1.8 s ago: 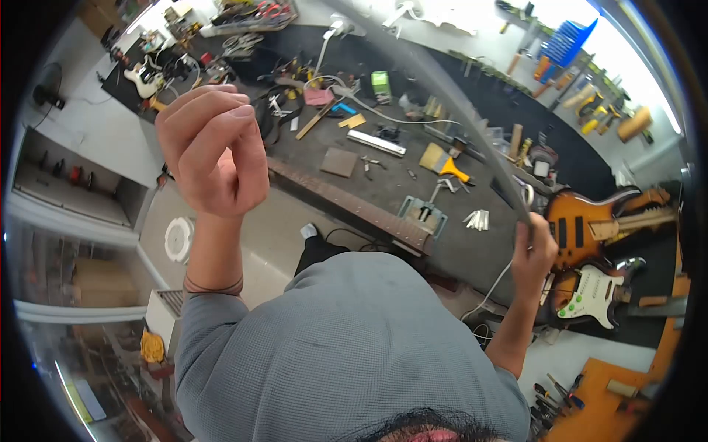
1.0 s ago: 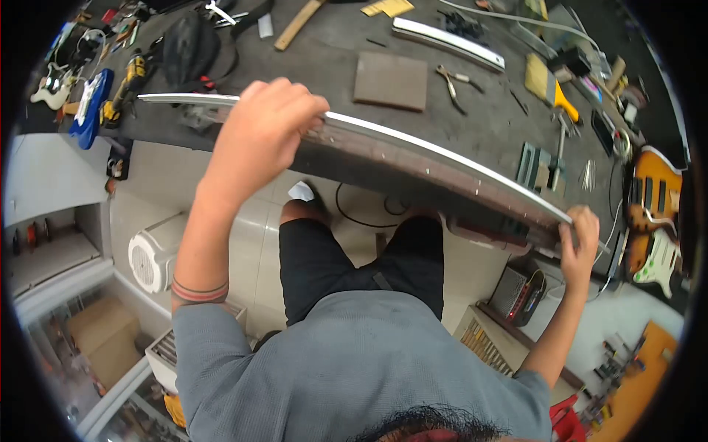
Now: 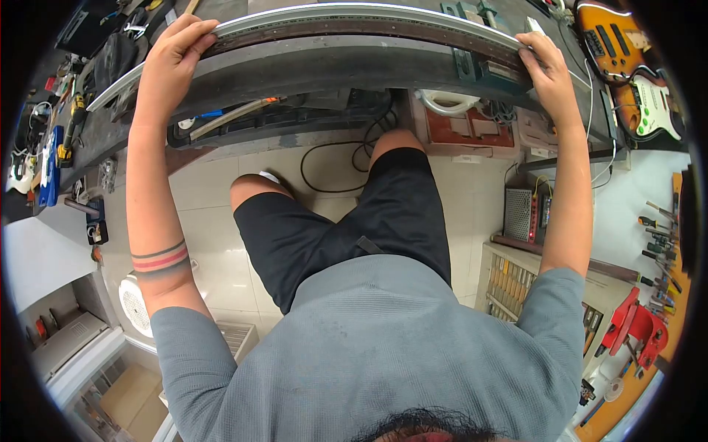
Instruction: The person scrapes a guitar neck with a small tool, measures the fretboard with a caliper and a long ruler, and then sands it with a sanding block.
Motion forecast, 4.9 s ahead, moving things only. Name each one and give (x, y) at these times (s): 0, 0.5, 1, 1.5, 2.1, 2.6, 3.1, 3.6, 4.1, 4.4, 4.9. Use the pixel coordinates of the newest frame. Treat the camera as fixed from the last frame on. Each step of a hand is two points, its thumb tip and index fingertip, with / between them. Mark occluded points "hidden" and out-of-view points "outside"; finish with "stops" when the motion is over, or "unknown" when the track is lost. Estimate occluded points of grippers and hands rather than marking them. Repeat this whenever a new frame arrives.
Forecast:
long metal ruler: (337, 11) (298, 16) (323, 7) (350, 8) (372, 13) (355, 15) (242, 26) (244, 26) (348, 11) (342, 6) (259, 19)
left hand: (213, 35)/(214, 24) (154, 67)/(162, 49) (134, 77)/(136, 71) (134, 77)/(134, 72) (330, 14)/outside (342, 12)/(354, 1) (344, 13)/(357, 1) (343, 13)/(355, 1) (338, 14)/(354, 1) (327, 16)/(337, 7) (125, 83)/(130, 73)
right hand: (523, 49)/(521, 39) (527, 51)/(522, 37) (532, 53)/(527, 38) (528, 51)/(524, 38) (524, 50)/(519, 37) (546, 67)/(539, 50) (547, 62)/(541, 48) (526, 56)/(523, 35) (380, 13)/outside (367, 10)/outside (366, 9)/outside

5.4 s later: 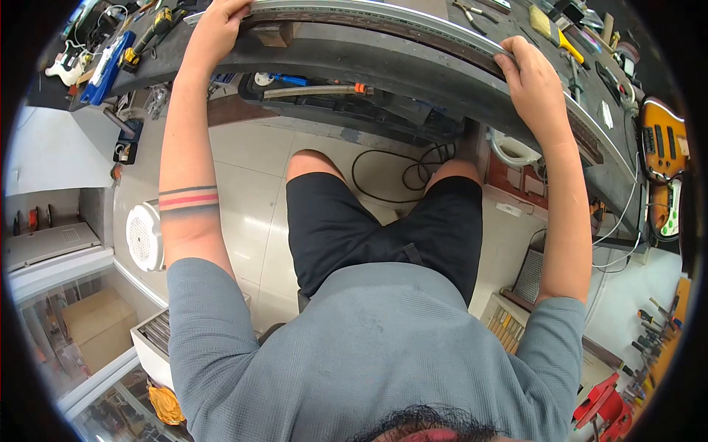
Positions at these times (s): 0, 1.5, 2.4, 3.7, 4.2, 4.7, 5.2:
long metal ruler: (409, 17) (437, 27) (445, 32) (441, 47) (456, 30) (483, 34) (448, 16)
left hand: (246, 8)/outside (246, 6)/outside (245, 5)/outside (241, 11)/(256, 3) outside outside (451, 45)/(470, 39)
right hand: (499, 53)/(507, 48) (585, 121)/(587, 111) (604, 144)/(605, 136) (604, 150)/(608, 144) (605, 105)/(605, 100) unknown

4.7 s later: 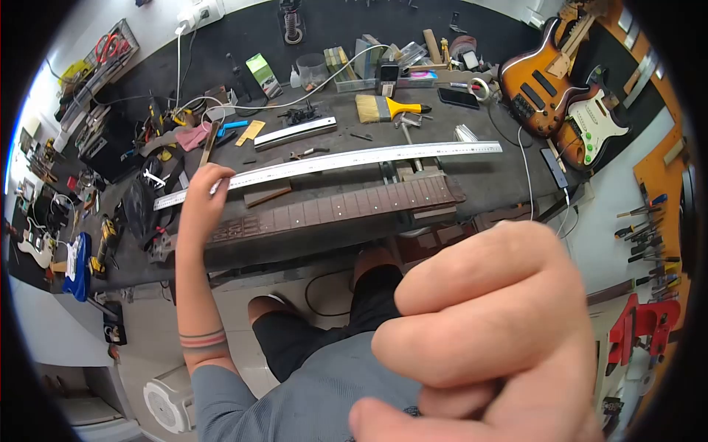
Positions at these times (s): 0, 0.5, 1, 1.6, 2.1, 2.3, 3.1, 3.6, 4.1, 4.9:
long metal ruler: (326, 162) (294, 166) stops
small hex key: hidden hidden hidden (256, 181) (214, 208) (201, 217) (167, 243) (173, 240) (164, 243) (163, 244)
left hand: (228, 180)/(229, 176) (270, 250)/(275, 243) (290, 272)/(294, 261) (250, 230)/(242, 199) (146, 240)/(144, 226) (136, 229)/(136, 219) (156, 223)/(157, 212) (162, 221)/(164, 213) (155, 223)/(156, 218) (158, 240)/(155, 231)
right hand: (362, 395)/(381, 386) (338, 237)/(366, 226) (362, 4)/(373, 8) (294, 160)/(297, 155) (280, 222)/(273, 198) (286, 224)/(278, 195) (285, 224)/(284, 198) (284, 235)/(282, 201) (285, 236)/(281, 203) (294, 230)/(290, 204)

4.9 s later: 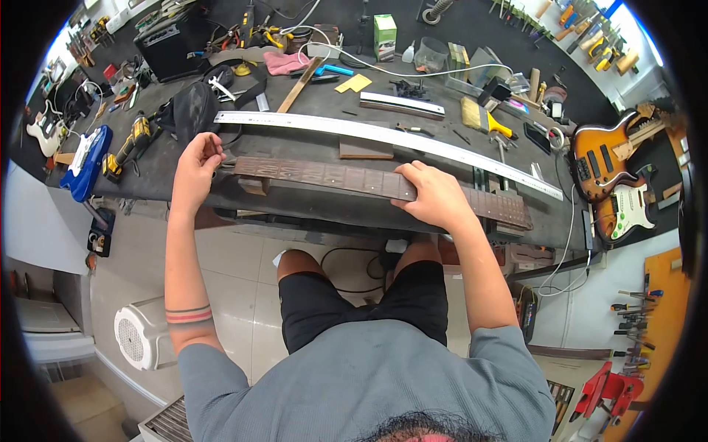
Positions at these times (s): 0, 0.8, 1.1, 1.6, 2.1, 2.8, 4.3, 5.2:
long metal ruler: (398, 138) (398, 138) (398, 138) (398, 138) (398, 138) (412, 144) (402, 181) (402, 180)
left hand: (219, 156)/(220, 145) (216, 168)/(210, 167) (211, 163)/(210, 162) (212, 165)/(214, 162) (216, 163)/(212, 164) (354, 124)/(356, 108) (338, 174)/(338, 168) (336, 175)/(337, 168)
right hand: (397, 202)/(401, 175) (396, 201)/(400, 173) (397, 201)/(402, 174) (402, 200)/(406, 171) (405, 198)/(409, 176) (464, 162)/(466, 151) (478, 202)/(481, 197) (477, 203)/(480, 196)

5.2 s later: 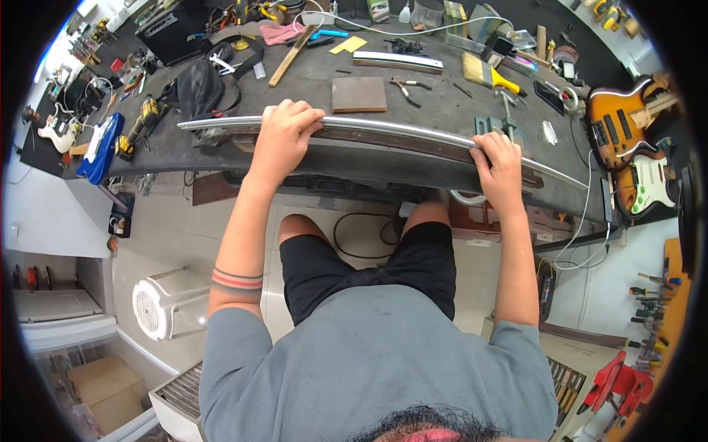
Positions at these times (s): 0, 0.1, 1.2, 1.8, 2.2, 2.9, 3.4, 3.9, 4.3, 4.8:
long metal ruler: (389, 127) (392, 127) (410, 51) (384, 32) stops
left hand: (320, 124)/(320, 117) (320, 124)/(320, 117) (355, 26)/(362, 19) unknown
right hand: (473, 150)/(476, 143) (474, 149)/(476, 143) (469, 90)/(475, 75) (256, 43)/(245, 23) (106, 119)/(121, 100) (122, 60)/(131, 52) (135, 41)/(146, 34) (107, 59)/(118, 55) outside unknown

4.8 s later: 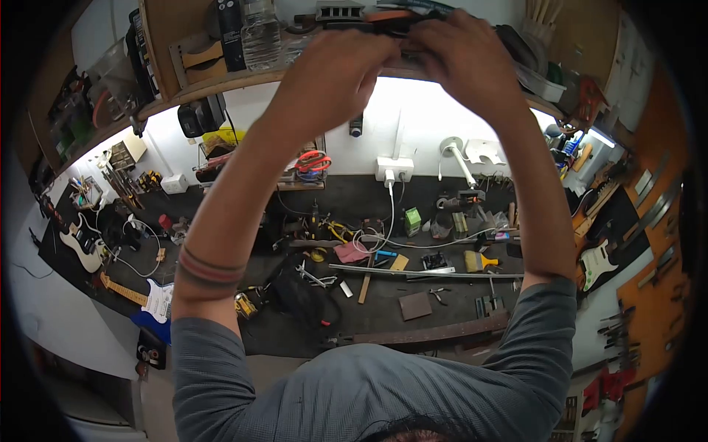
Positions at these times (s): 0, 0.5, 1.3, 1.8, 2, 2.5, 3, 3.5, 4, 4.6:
wooden radius block marked 16: hidden hidden (401, 19) (352, 284) (338, 307) (351, 308) (351, 303) (343, 288) (342, 293) (387, 323)
dark sandpaper piece: hidden hidden hidden hidden hidden (515, 67) (518, 74) (541, 105) (567, 150) (389, 341)
left hand: (380, 65)/(391, 53) (386, 30)/(381, 30) outside (339, 259)/(334, 243) (334, 274)/(335, 263) (358, 305)/(353, 276) (341, 290)/(366, 280) (321, 268)/(361, 260) (321, 273)/(356, 273) (380, 347)/(391, 307)
right hand: (435, 52)/(417, 36) (436, 29)/(433, 27) (474, 25)/(461, 24) (520, 47)/(529, 52) (519, 49)/(524, 50) (534, 54)/(536, 50) (526, 49)/(538, 50) (547, 50)/(560, 44) (589, 149)/(610, 141) (398, 340)/(392, 325)

